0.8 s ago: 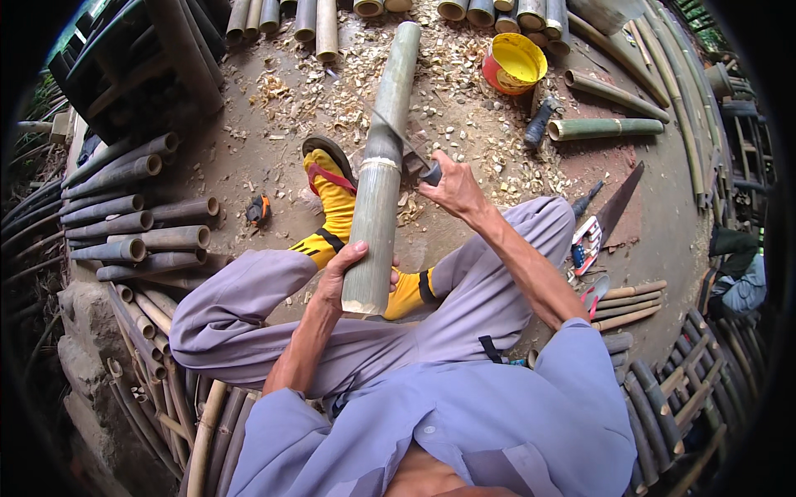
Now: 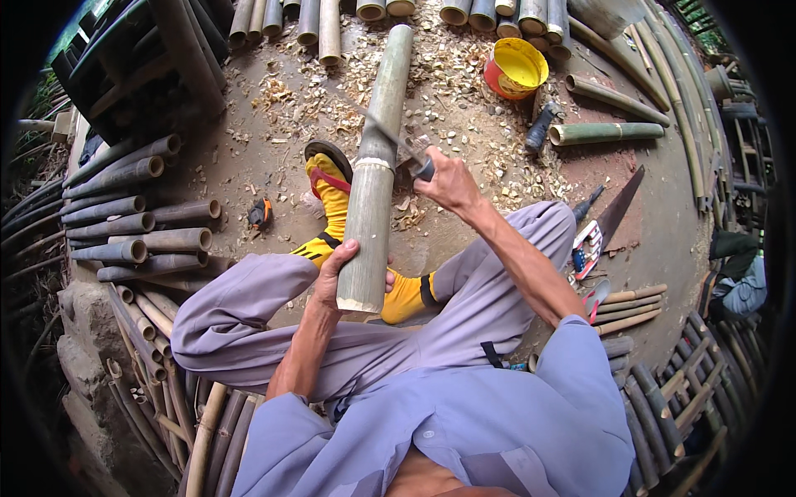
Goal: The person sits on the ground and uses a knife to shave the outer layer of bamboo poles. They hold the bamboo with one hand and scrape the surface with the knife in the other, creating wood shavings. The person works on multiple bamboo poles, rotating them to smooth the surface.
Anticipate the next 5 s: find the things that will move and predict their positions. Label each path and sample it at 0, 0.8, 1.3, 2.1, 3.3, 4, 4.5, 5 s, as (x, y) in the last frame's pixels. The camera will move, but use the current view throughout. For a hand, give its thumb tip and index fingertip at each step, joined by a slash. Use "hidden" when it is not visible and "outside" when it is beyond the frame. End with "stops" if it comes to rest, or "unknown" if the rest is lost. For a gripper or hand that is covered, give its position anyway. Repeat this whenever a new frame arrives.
thick green bamboo pole with pale node ring: (376, 165) (375, 169) (372, 170) (370, 171) (359, 173) (358, 169) (354, 170) (349, 172)
long knife with dark handle: (389, 134) (371, 176) (326, 222) (349, 173) (319, 205) (391, 111) (368, 155) (306, 227)
left hand: (348, 241)/(383, 242) (351, 243)/(389, 249) (355, 243)/(386, 242) (351, 242)/(384, 244) (335, 241)/(376, 237) (331, 234)/(383, 225) (323, 228)/(379, 227) (320, 234)/(376, 231)
right hand: (423, 183)/(430, 172) (416, 197)/(425, 187) (402, 225)/(410, 213) (408, 208)/(417, 197) (391, 221)/(403, 206) (420, 167)/(428, 162) (401, 187)/(406, 173) (391, 217)/(396, 206)

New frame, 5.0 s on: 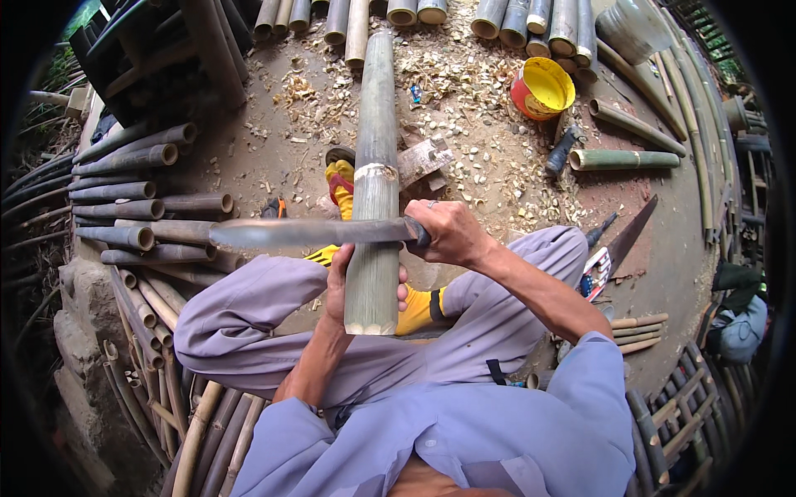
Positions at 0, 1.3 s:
thick green bamboo pole with pale node ring: (377, 180) (470, 139)
left hand: (340, 240)/(398, 244) (436, 288)/(413, 236)
right hand: (413, 230)/(420, 220) (466, 215)/(465, 179)

